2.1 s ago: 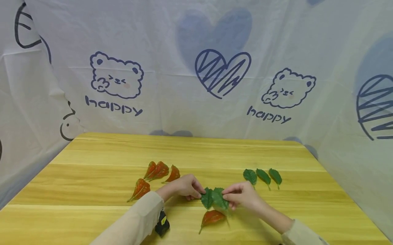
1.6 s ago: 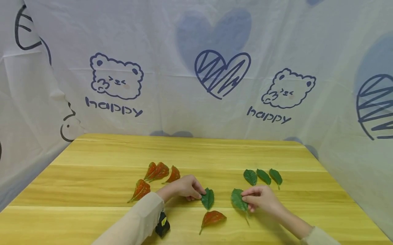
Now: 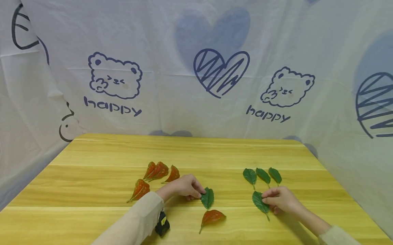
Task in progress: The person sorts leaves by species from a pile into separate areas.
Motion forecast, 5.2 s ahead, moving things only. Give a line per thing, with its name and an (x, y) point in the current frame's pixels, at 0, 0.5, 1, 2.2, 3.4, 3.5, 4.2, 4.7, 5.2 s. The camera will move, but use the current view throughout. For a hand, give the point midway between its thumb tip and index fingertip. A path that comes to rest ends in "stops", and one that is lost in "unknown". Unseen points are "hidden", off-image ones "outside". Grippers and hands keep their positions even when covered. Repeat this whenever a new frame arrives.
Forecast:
right hand: (257, 196) (249, 191) (236, 193) (211, 195) stops

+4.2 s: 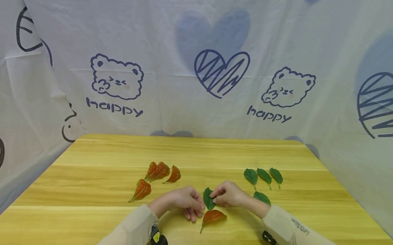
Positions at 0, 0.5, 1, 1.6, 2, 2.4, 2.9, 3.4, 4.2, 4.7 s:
green leaf: (209, 199) (209, 198) (210, 198) (210, 196) (212, 200) (211, 201) (211, 201) (211, 201) (212, 201) (217, 197)
red-orange leaf: (213, 217) (213, 217) (217, 220) (211, 214) (199, 204) (187, 198) (168, 189) (159, 192) stops
left hand: (202, 206) (204, 205) (209, 210) (203, 207) (193, 202) (182, 196) (167, 186) (160, 188) (159, 191) (158, 192)
right hand: (210, 195) (210, 196) (210, 195) (211, 195) (210, 197) (211, 198) (210, 198) (210, 198) (211, 196) (216, 190)

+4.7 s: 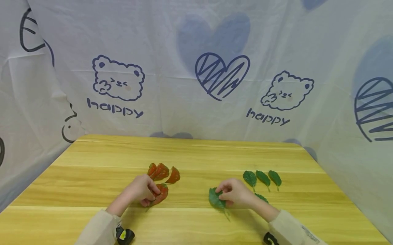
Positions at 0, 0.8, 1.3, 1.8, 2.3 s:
green leaf: (217, 199) (245, 193) (262, 194) (274, 199) (276, 206)
right hand: (215, 192) (241, 187) (259, 188) (271, 193) (271, 200)

